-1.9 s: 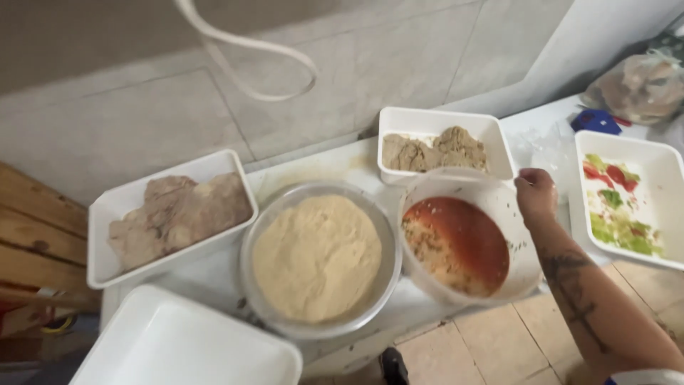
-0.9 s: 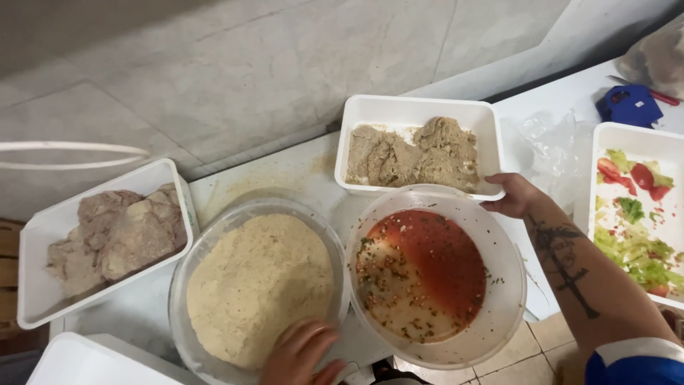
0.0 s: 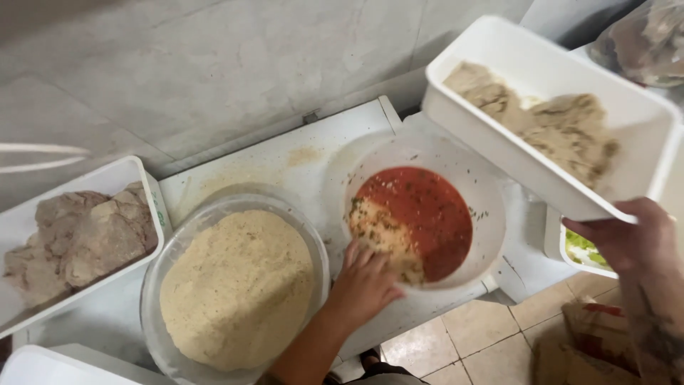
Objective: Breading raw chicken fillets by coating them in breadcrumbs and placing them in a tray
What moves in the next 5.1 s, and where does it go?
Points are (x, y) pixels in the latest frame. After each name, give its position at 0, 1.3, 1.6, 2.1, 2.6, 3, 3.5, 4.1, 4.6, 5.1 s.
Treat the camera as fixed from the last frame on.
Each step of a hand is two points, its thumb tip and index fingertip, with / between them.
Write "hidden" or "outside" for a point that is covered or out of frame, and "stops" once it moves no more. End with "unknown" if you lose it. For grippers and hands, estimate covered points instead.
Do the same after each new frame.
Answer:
translucent plastic marinade bucket: (425, 212) (462, 146) stops
white tub of marinated fillets: (547, 120) hidden (444, 196) (319, 180) (267, 174) (277, 170) stops
metal bowl of breadcrumbs: (235, 289) (240, 289) (240, 289) (304, 320) (311, 318) (311, 325) (314, 332) stops
triangular chicken fillet: hidden hidden hidden hidden hidden hidden (309, 175) (313, 176) (295, 227) (288, 330)
left hand: (406, 292)/(403, 272) (233, 372)/outside (237, 376)/(222, 371) outside/(236, 382) outside/(241, 380) outside outside outside outside outside

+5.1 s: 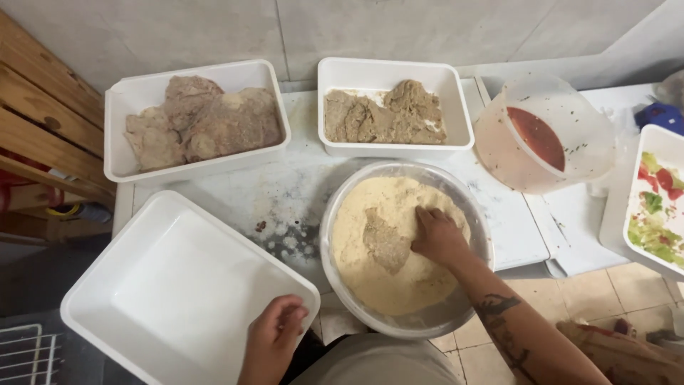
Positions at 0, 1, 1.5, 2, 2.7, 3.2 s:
wide white plastic tray: (187, 294) (187, 294) (187, 294) (187, 294) (192, 309) (222, 293)
triangular chicken fillet: (386, 242) (387, 234) (379, 224) (386, 243) (385, 235) (381, 190)
left hand: (299, 312)/(302, 307) (279, 324)/(286, 318) (246, 337)/(252, 332) (239, 335)/(247, 329) (181, 373)/(140, 372) (207, 376)/(159, 383)
right hand: (412, 248)/(416, 208) (360, 243)/(367, 204) (376, 228)/(381, 209) (404, 266)/(407, 220) (385, 233)/(393, 220) (381, 199)/(386, 181)

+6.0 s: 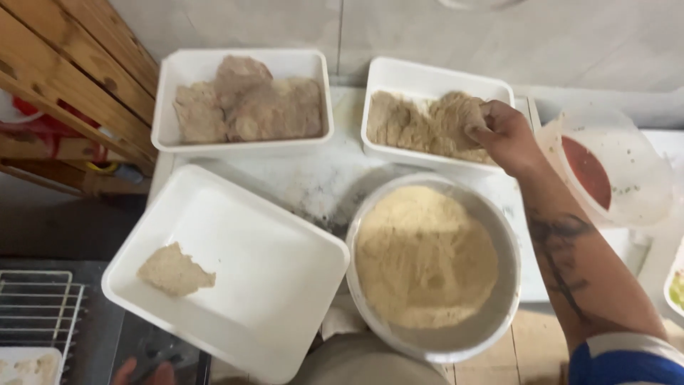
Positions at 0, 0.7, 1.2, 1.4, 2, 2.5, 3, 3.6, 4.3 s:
broad oval chicken fillet: (466, 123) (416, 252) (415, 253) (416, 256) (440, 225) (404, 289) (409, 291) (404, 273) (441, 231)
left hand: (164, 359)/(133, 360) (182, 329)/(155, 320) (175, 337)/(156, 331) (170, 346)/(151, 340) (169, 348)/(152, 342) (167, 357)/(150, 350) (172, 353)/(157, 347) (167, 358)/(153, 352) (174, 361)/(154, 358)
right hand: (469, 130)/(471, 123) (437, 277)/(444, 245) (437, 241)/(434, 244) (435, 240)/(431, 237) (433, 239)/(443, 236) (433, 322)/(442, 272) (426, 280)/(420, 266) (416, 267)/(439, 272) (445, 232)/(447, 228)

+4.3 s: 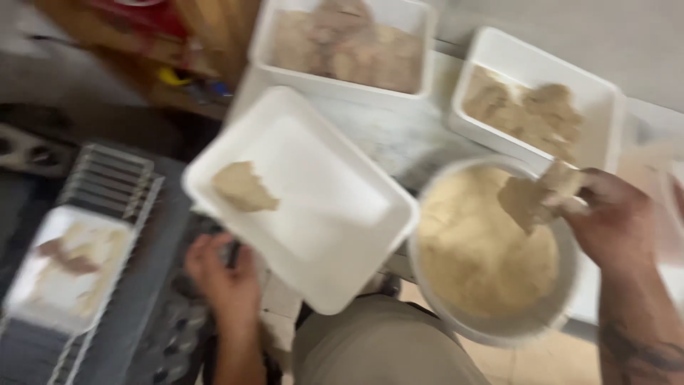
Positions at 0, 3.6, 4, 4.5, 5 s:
broad oval chicken fillet: (538, 196) (273, 171) stops
small chicken fillet: hidden (555, 130) (481, 199) (463, 211) (474, 204)
left hand: (244, 248)/(228, 239) (258, 266)/(245, 260) (282, 239)/(275, 229) (282, 231)/(278, 222) (273, 235)/(272, 224)
right hand: (542, 197)/(549, 193) (580, 141)/(581, 135) (507, 206)/(502, 186) (490, 245)/(487, 249) (494, 216)/(481, 207)

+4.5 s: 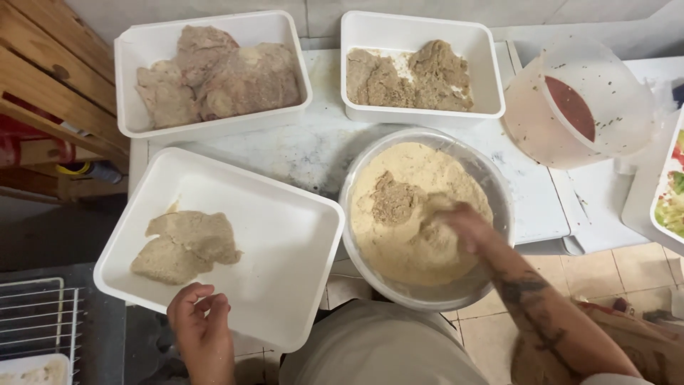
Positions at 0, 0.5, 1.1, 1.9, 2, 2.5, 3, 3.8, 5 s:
small chicken fillet: (393, 199) (400, 189) (406, 191) (398, 200) (410, 193) (409, 189) (438, 180) (204, 201) (213, 188)
left hand: (218, 298)/(211, 291) (212, 306)/(205, 296) (210, 314)/(204, 303) (216, 298)/(211, 291) (217, 299)/(211, 291) (206, 322)/(198, 313) (213, 321)/(203, 315) outside unknown
right hand: (428, 221)/(426, 226) (419, 195)/(405, 191) (412, 195)/(426, 193) (431, 204)/(449, 185) (412, 205)/(407, 198) (407, 198)/(410, 191) (432, 188)/(430, 179) (199, 188)/(176, 187) (387, 80)/(396, 63)

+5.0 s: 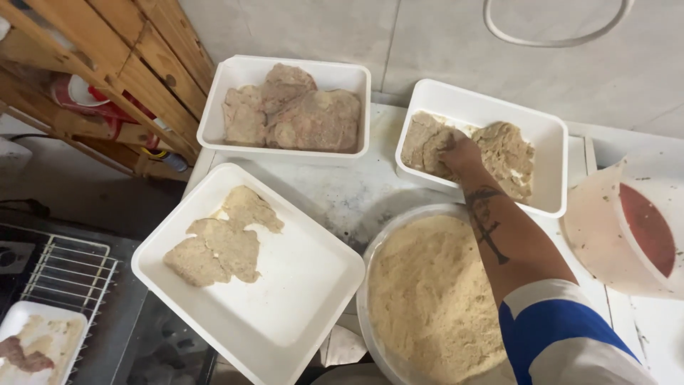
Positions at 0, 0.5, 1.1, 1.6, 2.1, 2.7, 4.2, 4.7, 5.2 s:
narrow chicken fillet: hidden (457, 152) (492, 141) (438, 271) (438, 278) (445, 263) (413, 272) (462, 255) (444, 250)
right hand: (440, 150)/(453, 136) (442, 142)/(459, 132) (499, 133)/(515, 119) (448, 259)/(447, 225) (473, 275)/(466, 280) (442, 262)/(458, 244) (400, 303)/(405, 254) (461, 261)/(466, 239) (441, 251)/(437, 246)

